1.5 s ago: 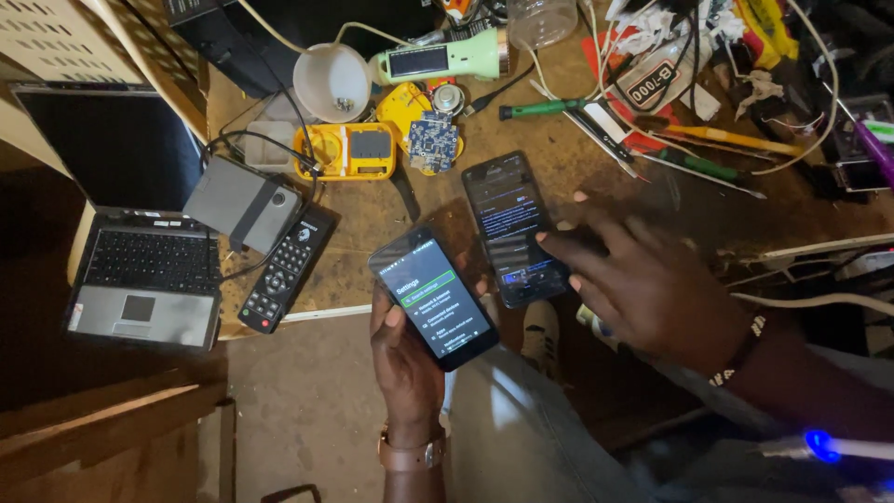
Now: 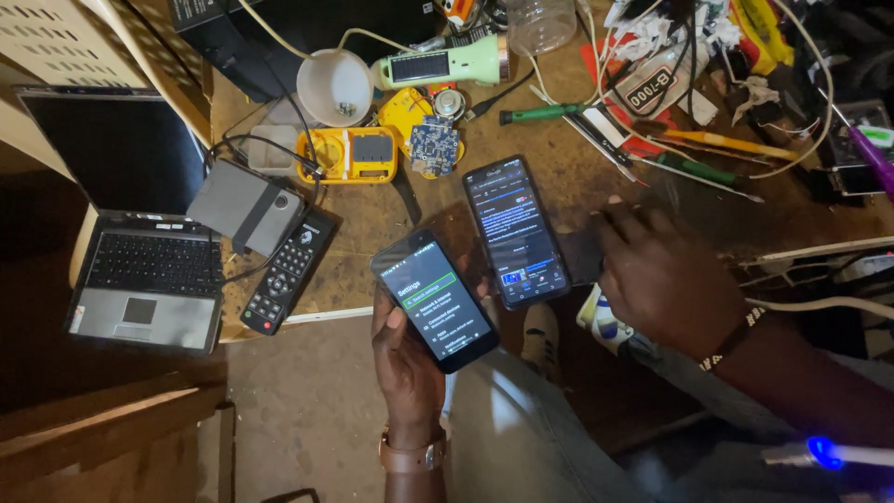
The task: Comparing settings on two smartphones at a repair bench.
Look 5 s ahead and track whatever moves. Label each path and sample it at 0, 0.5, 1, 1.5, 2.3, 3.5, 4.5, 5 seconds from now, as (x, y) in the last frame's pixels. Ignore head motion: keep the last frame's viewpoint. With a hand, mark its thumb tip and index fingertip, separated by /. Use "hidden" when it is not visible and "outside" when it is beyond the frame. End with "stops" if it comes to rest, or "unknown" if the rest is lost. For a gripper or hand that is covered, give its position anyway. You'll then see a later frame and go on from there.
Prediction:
black smartphone showing Settings menu: (434, 300) (435, 300) (435, 301) (435, 301) (436, 301) (507, 325) (510, 308) (504, 317)
left hand: (399, 310)/(405, 253) (400, 308)/(411, 250) (399, 312)/(406, 259) (401, 310)/(407, 263) (402, 311)/(412, 258) (483, 342)/(445, 266) (491, 350)/(440, 245) (486, 334)/(451, 254)
right hand: (603, 270)/(594, 218) (604, 275)/(593, 215) (604, 280)/(593, 218) (605, 284)/(594, 218) (603, 286)/(593, 220) (550, 338)/(503, 302) (558, 335)/(540, 268) (540, 348)/(522, 294)

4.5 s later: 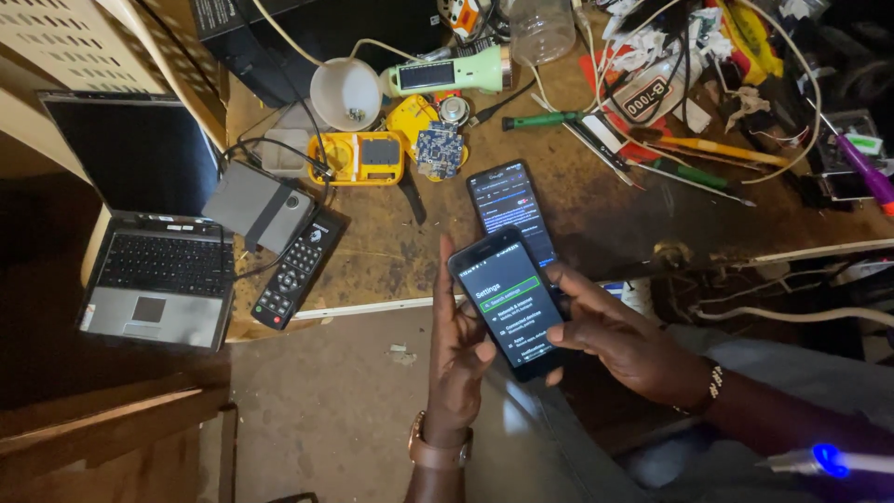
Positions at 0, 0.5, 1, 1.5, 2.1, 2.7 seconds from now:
black smartphone showing Settings menu: (510, 305) (504, 313) (504, 317) (509, 312) (530, 316) (529, 317)
left hand: (491, 340)/(444, 244) (487, 325)/(455, 253) (492, 310)/(465, 254) (465, 342)/(448, 245) (475, 358)/(463, 242) (474, 356)/(459, 241)
right hand: (556, 331)/(539, 269) (539, 343)/(521, 293) (539, 343)/(520, 287) (547, 330)/(538, 286) (537, 307)/(516, 322) (561, 298)/(547, 296)

